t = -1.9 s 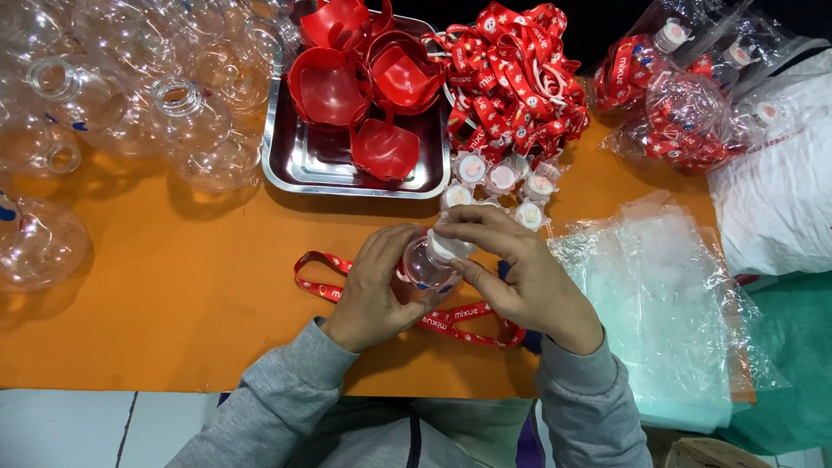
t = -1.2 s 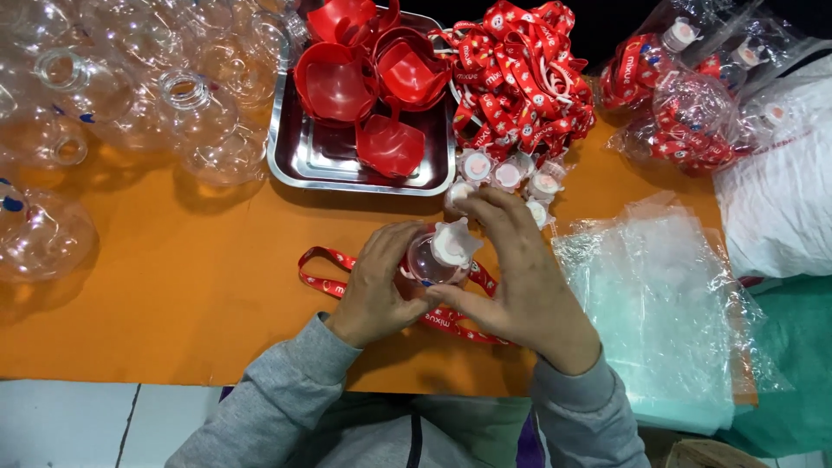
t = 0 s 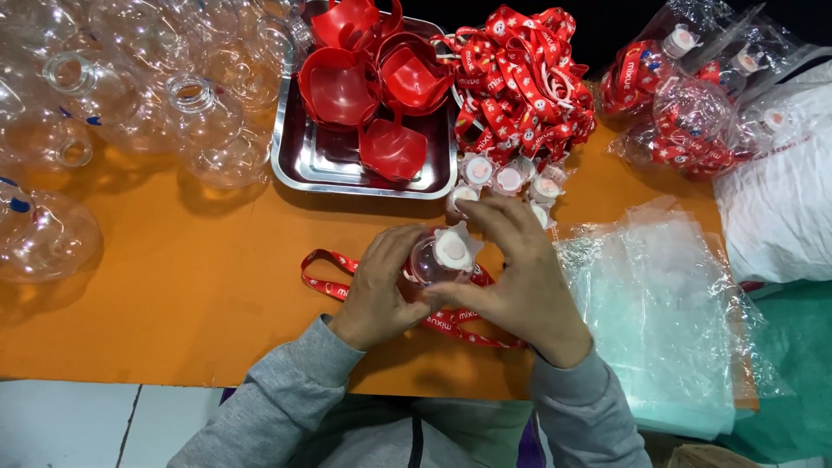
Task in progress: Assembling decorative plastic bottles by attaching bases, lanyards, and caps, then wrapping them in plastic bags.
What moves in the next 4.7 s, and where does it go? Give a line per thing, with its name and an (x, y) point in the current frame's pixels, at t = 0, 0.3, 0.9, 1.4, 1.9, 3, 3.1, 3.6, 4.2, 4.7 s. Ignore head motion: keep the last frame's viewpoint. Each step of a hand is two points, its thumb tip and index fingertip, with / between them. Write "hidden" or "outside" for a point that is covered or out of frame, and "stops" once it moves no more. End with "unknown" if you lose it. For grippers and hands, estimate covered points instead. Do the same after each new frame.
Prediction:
right hand: (427, 297)/(457, 201) (438, 269)/(447, 217) (423, 264)/(457, 208) (411, 273)/(468, 180) (423, 268)/(464, 193) (425, 256)/(466, 195) (419, 258)/(474, 195) (426, 270)/(484, 208) (424, 271)/(452, 226) (436, 278)/(448, 220)

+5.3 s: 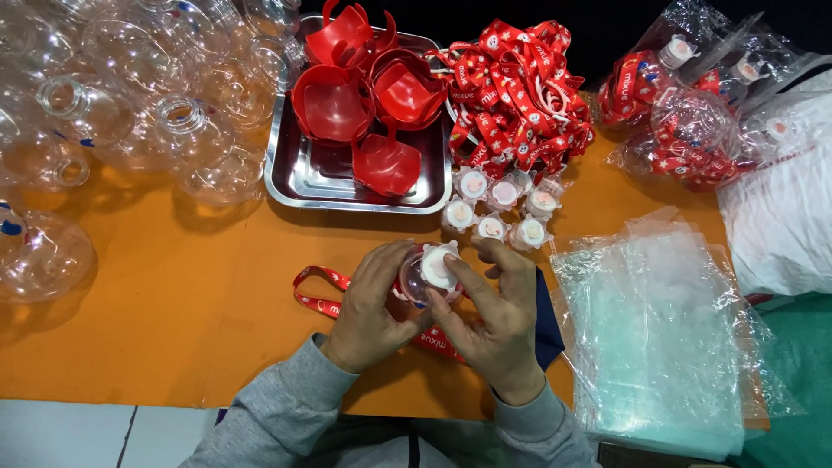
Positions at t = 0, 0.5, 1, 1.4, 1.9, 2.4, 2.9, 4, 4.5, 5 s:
red printed lanyard: (433, 339) (433, 339) (433, 339) (433, 339) (433, 339) (417, 347) (419, 381) (439, 226) (460, 289) (463, 297)
left hand: (444, 309)/(421, 247) (444, 310)/(419, 250) (444, 312)/(422, 246) (445, 311)/(419, 249) (437, 317)/(395, 245) (408, 366)/(410, 338) (406, 393)/(398, 380) (379, 224)/(383, 225) (345, 288)/(346, 265) (317, 308)/(330, 289)
right hand: (433, 294)/(447, 261) (433, 289)/(448, 256) (432, 293)/(473, 215) (425, 294)/(468, 225) (478, 328)/(488, 310) (424, 359)/(422, 340) (442, 384)/(436, 363) (506, 235)/(496, 227) (521, 302)/(516, 289) (510, 344)/(511, 321)

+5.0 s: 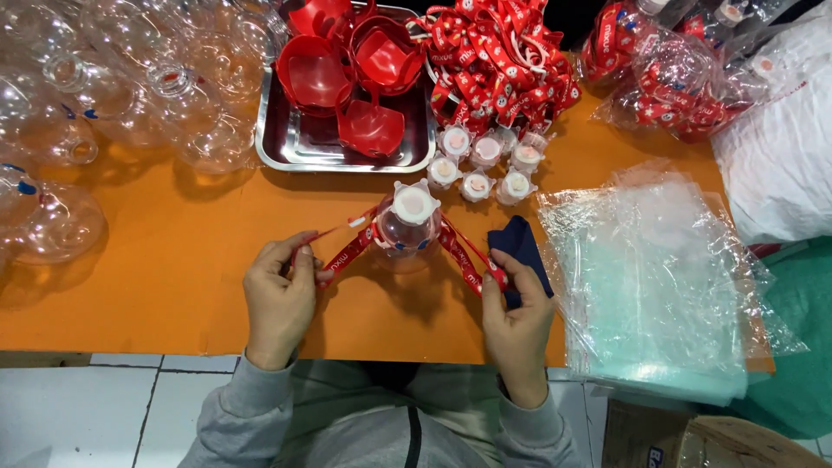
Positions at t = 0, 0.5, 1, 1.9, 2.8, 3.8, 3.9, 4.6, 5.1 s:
clear snowman bottle with red base: (408, 231) (408, 231) (408, 231) (408, 231) (403, 220) (403, 210) stops
white crown-shaped cap: (413, 203) (413, 203) (413, 203) (413, 203) (409, 188) (411, 178) stops
red printed lanyard: (439, 234) (436, 251) (403, 276) (405, 275) (401, 249) (423, 243) stops
left hand: (303, 251)/(315, 236) (370, 303)/(371, 289) (382, 306)/(398, 285) (384, 283)/(388, 277) (379, 260)/(374, 256) (375, 297)/(375, 295) (420, 316)/(418, 312) (544, 308)/(544, 288) (484, 280)/(484, 268)
right hand: (487, 276)/(488, 255) (430, 309)/(438, 285) (402, 311)/(402, 288) (418, 291)/(418, 290) (408, 267)/(446, 224) (438, 279)/(452, 251) (451, 284)/(457, 260) (651, 302)/(655, 288) (656, 291)/(697, 283)

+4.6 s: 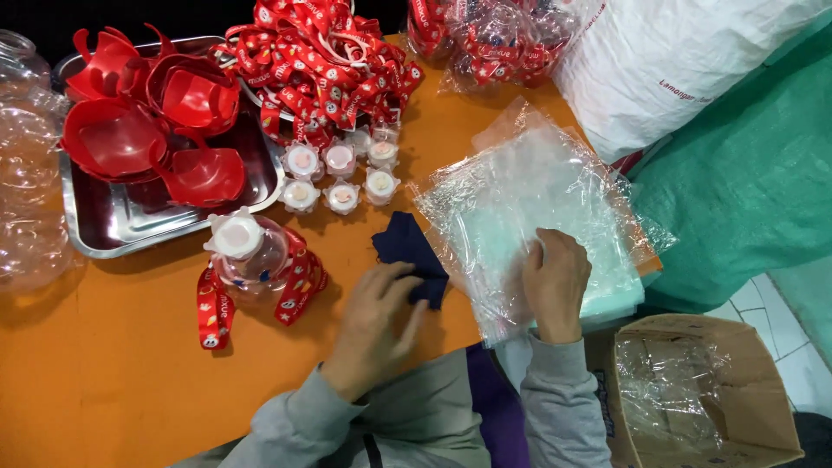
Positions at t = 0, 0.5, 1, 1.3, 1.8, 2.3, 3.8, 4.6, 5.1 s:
clear plastic bag: (530, 218) (532, 218) (532, 215) (526, 192) (521, 206) (666, 221) (379, 258) (288, 296) (220, 344)
left hand: (426, 302)/(420, 281) (362, 296)/(361, 281) (357, 290)/(357, 277) (366, 299)/(368, 289) (451, 262)/(376, 183) (455, 213)/(434, 173) (324, 317)/(354, 296) (231, 377)/(233, 318) (107, 354)/(142, 336)
right hand: (538, 246)/(539, 231) (538, 234)/(570, 213) (575, 227)/(576, 207) (587, 230)/(589, 203) (575, 270)/(580, 241) (654, 290)/(659, 270) (484, 297)/(474, 261) (377, 353)/(365, 286) (343, 332)/(324, 330)

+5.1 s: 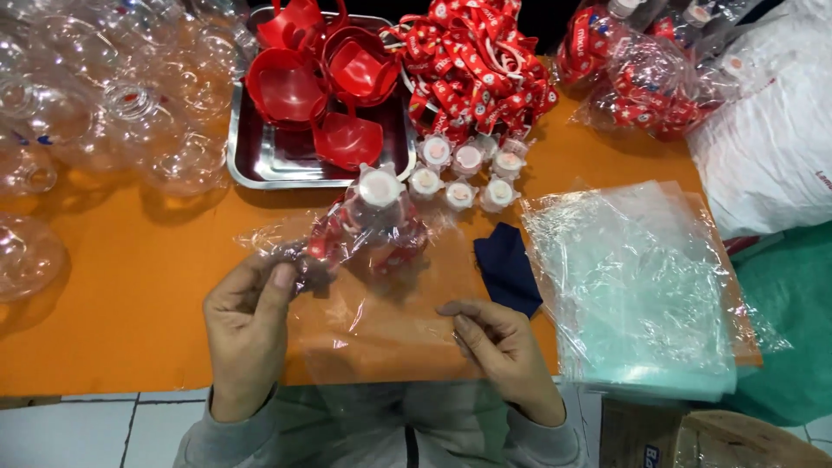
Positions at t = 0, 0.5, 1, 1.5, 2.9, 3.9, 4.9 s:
red printed lanyard: (400, 251) (400, 251) (400, 251) (400, 251) (379, 259) (380, 251) (380, 247)
clear plastic bag: (361, 292) (303, 288) (223, 282) (193, 284) stops
left hand: (287, 267)/(308, 263) (196, 251)/(218, 271) (90, 211)/(106, 233) (319, 272)/(296, 257) (356, 284)/(358, 273) (344, 251)/(343, 241) (351, 254)/(331, 215)
right hand: (460, 319)/(439, 312) (424, 325)/(412, 316) (402, 333)/(399, 318) (391, 295)/(400, 286) (370, 281)/(370, 283) (396, 262)/(401, 269) (400, 250)/(408, 255)

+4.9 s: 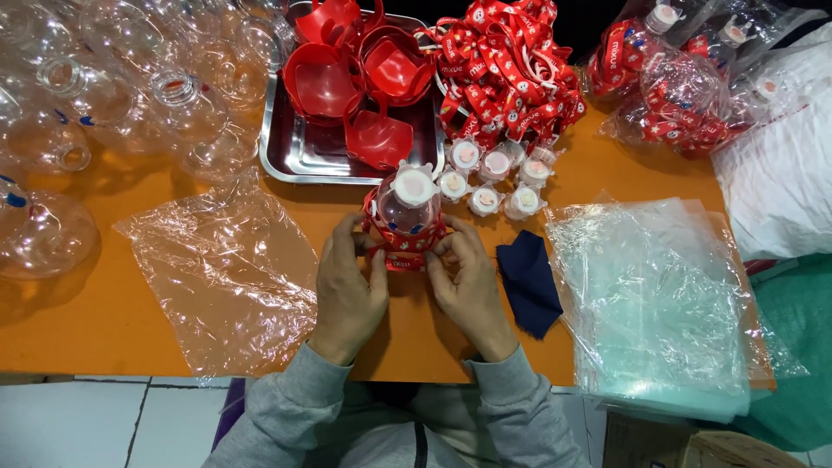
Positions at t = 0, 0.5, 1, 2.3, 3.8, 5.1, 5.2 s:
clear snowman bottle with red base: (407, 220) (410, 219) (425, 237) (457, 257) (527, 277) (468, 272) (470, 270)
white crown-shaped cap: (415, 186) (420, 188) (465, 224) (512, 225) hidden (529, 247) (534, 250)
red printed lanyard: (404, 247) (404, 247) (408, 255) (449, 267) (546, 286) (448, 278) (451, 277)
clear plastic bag: (224, 276) (224, 276) (224, 276) (224, 276) (352, 259) (370, 239) (376, 238)
left hand: (378, 253)/(362, 214) (382, 244)/(378, 189) (388, 253)/(392, 200) (428, 269)/(417, 219) (400, 313)/(397, 307) (410, 292)/(409, 257) (414, 292)/(409, 259)
right hand: (426, 252)/(434, 257) (411, 266)/(443, 183) (410, 284)/(425, 222) (424, 298)/(440, 242) (534, 321)/(523, 255) (424, 305)/(451, 258) (425, 297)/(449, 253)

